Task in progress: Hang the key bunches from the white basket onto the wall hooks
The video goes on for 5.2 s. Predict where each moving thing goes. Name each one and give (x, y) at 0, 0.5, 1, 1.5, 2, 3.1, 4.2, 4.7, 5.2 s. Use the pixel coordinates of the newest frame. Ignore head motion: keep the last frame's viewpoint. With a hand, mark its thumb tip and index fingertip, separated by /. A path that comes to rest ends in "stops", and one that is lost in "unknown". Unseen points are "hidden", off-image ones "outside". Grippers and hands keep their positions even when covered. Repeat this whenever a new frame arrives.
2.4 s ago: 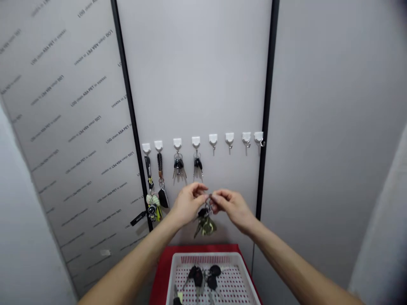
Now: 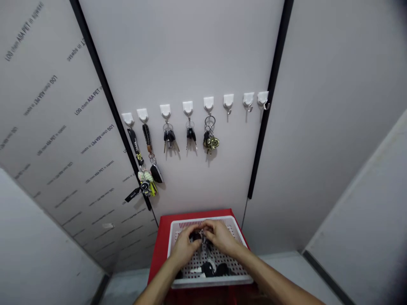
round black keys on linked rings: (205, 239) (204, 241) (204, 242) (204, 244) (205, 242) (231, 132) (228, 135) stops
bunch of large black-headed keys: (194, 249) (194, 249) (194, 249) (194, 249) (194, 249) (194, 249) (197, 246) (202, 234) (218, 199)
left hand: (199, 242)/(202, 227) (199, 234)/(204, 239) (199, 239)/(204, 242) (199, 243)/(204, 244) (198, 243)/(203, 241) (226, 140)/(231, 131) (194, 246)/(199, 240) (201, 239)/(204, 230) (221, 199)/(225, 195)
right hand: (205, 232)/(197, 230) (203, 228)/(198, 225) (203, 229)/(198, 228) (206, 232)/(200, 232) (205, 229)/(201, 230) (232, 111)/(230, 112) (201, 246)/(198, 244) (206, 225)/(204, 231) (222, 186)/(221, 191)

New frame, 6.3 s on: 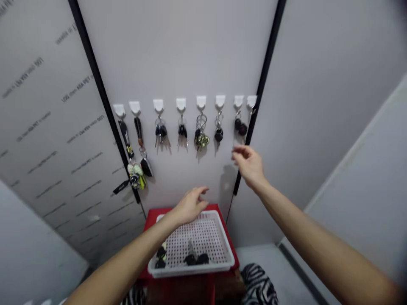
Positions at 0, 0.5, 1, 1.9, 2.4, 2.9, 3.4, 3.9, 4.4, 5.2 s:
lanyard key bunch with neon yellow tag and bow: (135, 175) (135, 175) (135, 175) (135, 175) (135, 175) (135, 175) (135, 175) (133, 175) (111, 177) (75, 152)
black key fob with braided leather strap: (143, 152) (143, 152) (143, 152) (143, 152) (143, 152) (143, 152) (143, 152) (142, 150) (120, 136) (88, 111)
small bunch of black-headed keys: (182, 132) (182, 132) (182, 132) (182, 132) (182, 132) (182, 132) (182, 132) (180, 129) (177, 112) (186, 111)
bunch of black keys with a silver key: (196, 258) (192, 256) (192, 241) (245, 131) (249, 125) stops
left hand: (206, 203)/(207, 189) (187, 262)/(192, 257) (191, 242)/(192, 240) (240, 142)/(243, 128) (245, 141)/(248, 131) (177, 199)/(176, 181) (161, 148)/(147, 111) (138, 146)/(126, 138) (127, 121)/(119, 121) (85, 85)/(89, 93)
right hand: (231, 158)/(229, 153) (201, 262)/(198, 259) (197, 235)/(198, 232) (252, 121)/(250, 124) (258, 116)/(254, 118) (193, 214)/(182, 200) (169, 143)/(181, 107) (174, 133)/(180, 126) (176, 107)/(177, 116) (187, 99)/(186, 104)

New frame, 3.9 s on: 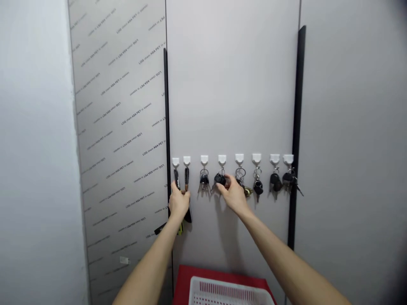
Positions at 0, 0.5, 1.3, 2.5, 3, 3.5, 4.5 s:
lanyard key bunch with neon yellow tag and bow: (176, 219) (169, 219) (160, 197) (182, 195) outside outside outside
black key fob with braided leather strap: (187, 195) (179, 184) (170, 169) (195, 164) (227, 266) (232, 278) outside
black-headed keys fanned on a ring: (204, 180) (204, 180) (204, 180) (204, 162) (223, 250) hidden hidden
small bunch of black-headed keys: (221, 180) (221, 166) (228, 166) (220, 168) (237, 265) hidden hidden
round black keys on linked rings: (258, 186) (258, 186) (258, 186) (258, 186) (258, 186) (258, 186) (250, 175)
left hand: (187, 192)/(178, 183) (187, 174)/(183, 174) (171, 153)/(172, 157) (201, 159)/(200, 160) (224, 257)/(233, 253) (234, 296)/(231, 276) (235, 162)/(234, 168)
right hand: (220, 185)/(223, 178) (224, 166)/(224, 172) (233, 161)/(230, 163) (216, 160)/(214, 161) (235, 248)/(232, 257) (254, 255)/(241, 248) (258, 174)/(254, 175)

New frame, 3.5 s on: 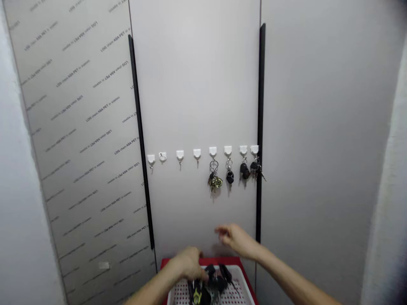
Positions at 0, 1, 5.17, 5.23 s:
black key fob with braided leather strap: (200, 265) (199, 291) stops
round black keys on linked rings: (230, 176) (222, 166) hidden hidden
bunch of black keys with a silver key: (256, 168) hidden (258, 135) (254, 144)
left hand: (206, 277)/(206, 259) (207, 155)/(206, 160) unknown
right hand: (225, 237)/(215, 233) (225, 164)/(223, 165) (264, 126)/(266, 135) (260, 135)/(262, 144)

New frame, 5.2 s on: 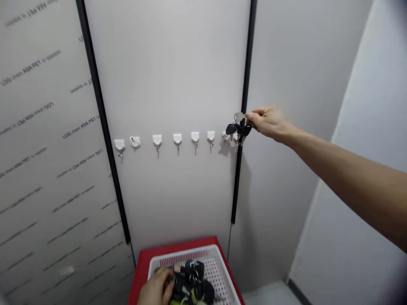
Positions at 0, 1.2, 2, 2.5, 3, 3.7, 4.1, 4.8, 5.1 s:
bunch of black keys with a silver key: (238, 127) (196, 276) stops
right hand: (246, 117)/(247, 127) (189, 159)/(186, 186) unknown

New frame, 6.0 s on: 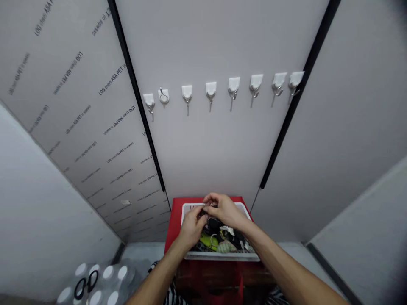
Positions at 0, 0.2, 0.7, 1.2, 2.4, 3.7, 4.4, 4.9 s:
lanyard key bunch with neon yellow tag and bow: (216, 244) (216, 244) (216, 244) (216, 244) (216, 244) (211, 234) (209, 206) (213, 223)
black key fob with braided leather strap: (207, 214) (202, 209) (174, 168) (157, 142) stops
left hand: (207, 215)/(210, 209) (207, 212)/(210, 208) (175, 152)/(176, 153) (152, 122)/(153, 127) (196, 230)/(200, 223) (210, 245)/(209, 229) (200, 208)/(194, 200) (211, 205)/(216, 208)
right hand: (206, 208)/(204, 203) (205, 201)/(203, 195) (169, 140)/(168, 138) (147, 112)/(149, 113) (182, 153)/(175, 148) (218, 237)/(216, 230) (229, 214)/(226, 210) (216, 216)/(205, 216)

